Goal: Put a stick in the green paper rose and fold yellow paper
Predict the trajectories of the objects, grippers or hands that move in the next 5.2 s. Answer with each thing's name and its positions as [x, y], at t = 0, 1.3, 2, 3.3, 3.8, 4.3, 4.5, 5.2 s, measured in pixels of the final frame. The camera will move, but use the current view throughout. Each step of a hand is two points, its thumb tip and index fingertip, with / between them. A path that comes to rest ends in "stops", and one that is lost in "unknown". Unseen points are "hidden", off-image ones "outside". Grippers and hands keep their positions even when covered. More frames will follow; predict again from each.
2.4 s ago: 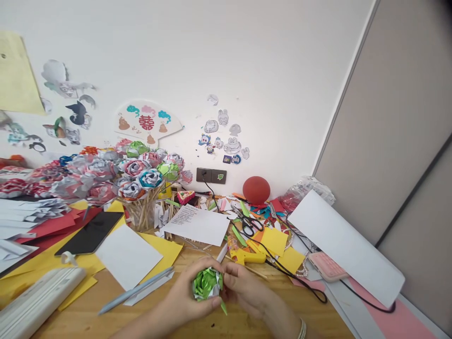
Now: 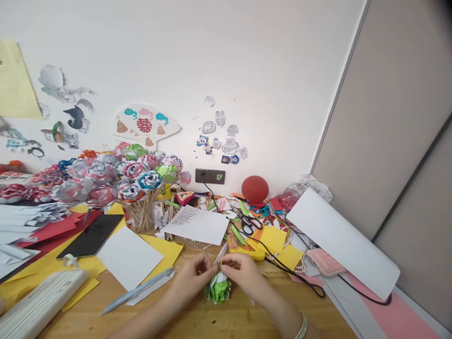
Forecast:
green paper rose: [219, 288] [219, 295] [216, 303] [217, 277] [212, 269] [210, 267] [208, 266] [208, 273]
left hand: [222, 265]/[209, 274] [225, 275]/[217, 276] [221, 278]/[214, 283] [221, 286]/[228, 259] [211, 277]/[219, 251] [217, 272]/[219, 253] [216, 271]/[217, 250] [221, 282]/[218, 264]
right hand: [217, 269]/[216, 264] [217, 275]/[224, 269] [221, 285]/[219, 279] [227, 265]/[222, 267] [220, 270]/[214, 259] [225, 259]/[217, 252] [224, 264]/[215, 256] [218, 272]/[219, 274]

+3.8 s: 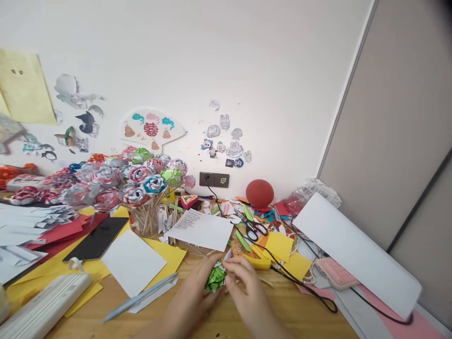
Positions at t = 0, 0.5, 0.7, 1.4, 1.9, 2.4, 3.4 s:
green paper rose: [216, 277] [214, 275] [212, 274] [213, 282] [211, 284] [210, 285] [202, 267]
left hand: [215, 286]/[224, 258] [221, 281]/[223, 260] [220, 279]/[221, 257] [225, 292]/[223, 272] [225, 291]/[222, 279] [225, 292]/[222, 280] [214, 268]/[212, 265]
right hand: [225, 279]/[218, 266] [229, 268]/[221, 259] [229, 273]/[219, 264] [223, 281]/[224, 284] [224, 281]/[222, 288] [223, 285]/[223, 291] [228, 266]/[223, 269]

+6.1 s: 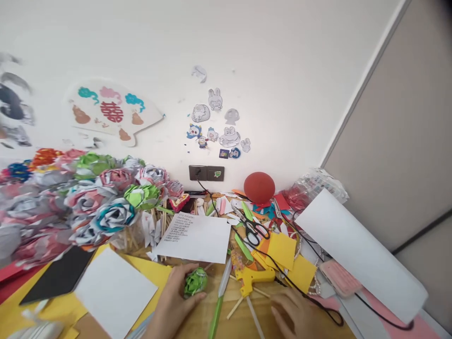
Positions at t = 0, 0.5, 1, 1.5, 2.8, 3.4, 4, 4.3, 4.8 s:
green paper rose: [196, 282] [191, 277] [186, 277] [178, 233] [200, 213] [207, 220] [204, 220] stops
yellow hot glue gun: [254, 277] [254, 277] [254, 277] [258, 234] [257, 229] [262, 229] stops
left hand: [200, 288]/[197, 267] [200, 283]/[196, 263] [175, 269]/[194, 264] [153, 228]/[188, 220] [200, 215]/[205, 199] [205, 213]/[212, 208] stops

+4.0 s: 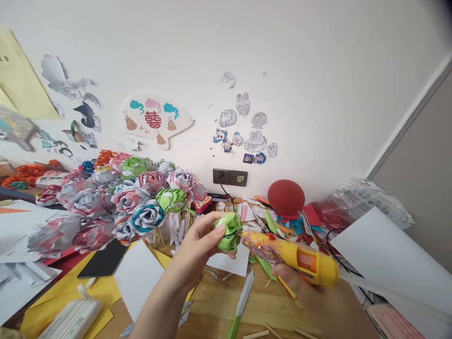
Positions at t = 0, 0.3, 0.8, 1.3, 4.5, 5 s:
yellow hot glue gun: [298, 258] [299, 259] [298, 259] [295, 258] hidden [284, 288]
white sheet with handwriting: [232, 262] [232, 262] [232, 262] [232, 262] [211, 236] [211, 235]

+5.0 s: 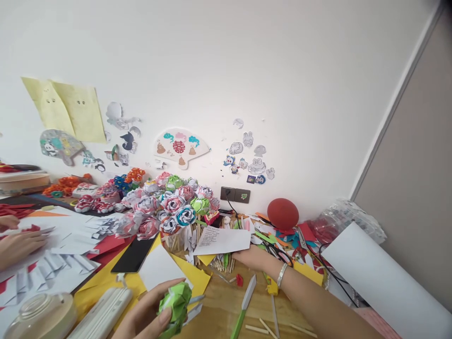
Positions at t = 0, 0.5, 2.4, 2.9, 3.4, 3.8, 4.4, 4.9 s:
green paper rose: hidden [180, 293] [249, 234] [247, 233] [246, 228] [261, 242] [255, 252] [252, 248]
long wooden stick: hidden hidden hidden hidden [314, 234] [282, 234] hidden hidden
white sheet with handwriting: [222, 240] [220, 238] [212, 237] stops
right hand: [234, 262]/[233, 259] [238, 252]/[239, 251] unknown

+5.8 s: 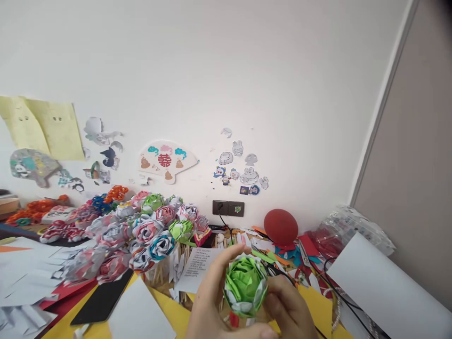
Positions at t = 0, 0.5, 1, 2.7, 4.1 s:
green paper rose: [246, 283] [236, 291] [257, 267] [293, 272] [321, 308]
long wooden stick: hidden hidden outside [287, 320] outside
right hand: [264, 297]/[253, 294] [264, 303]/[249, 301] [279, 285]/[266, 287] [324, 297]/[280, 248] outside/[305, 288]

